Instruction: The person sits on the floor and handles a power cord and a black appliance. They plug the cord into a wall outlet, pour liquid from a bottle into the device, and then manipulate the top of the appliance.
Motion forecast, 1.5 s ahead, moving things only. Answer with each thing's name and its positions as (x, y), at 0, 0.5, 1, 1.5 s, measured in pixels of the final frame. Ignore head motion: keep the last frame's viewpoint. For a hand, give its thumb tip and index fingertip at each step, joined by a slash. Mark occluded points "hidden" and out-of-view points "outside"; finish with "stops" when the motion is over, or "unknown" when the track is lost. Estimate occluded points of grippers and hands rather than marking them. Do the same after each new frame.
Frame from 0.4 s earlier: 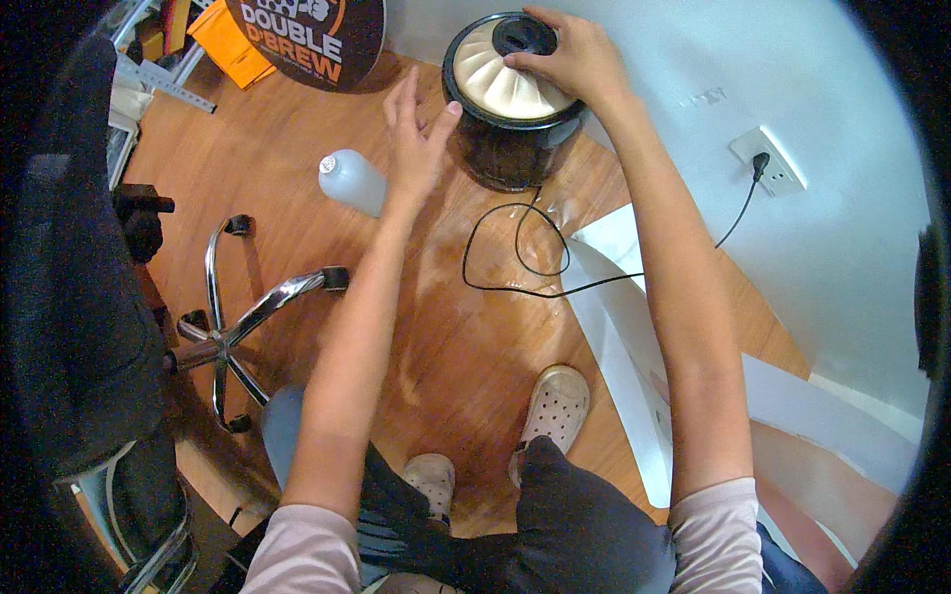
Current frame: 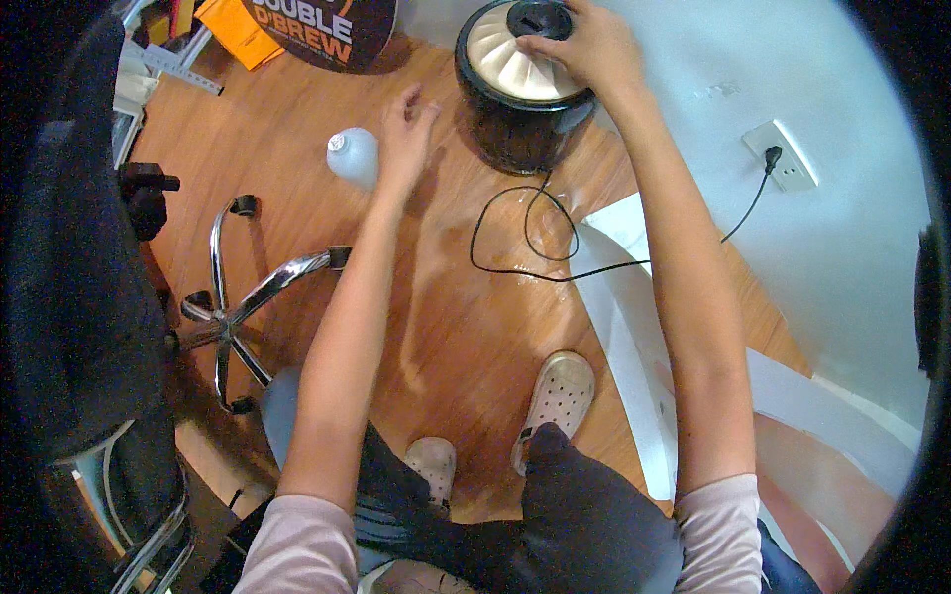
small round black appliance cap: (538, 21) (553, 380) (548, 394) (557, 395)
left hand: (434, 106)/(417, 86) (495, 193)/(489, 181) (515, 190)/(505, 170) (511, 183)/(485, 162)
right hand: (530, 35)/outside (537, 369)/(540, 352) (537, 385)/(540, 363) (547, 384)/(547, 364)

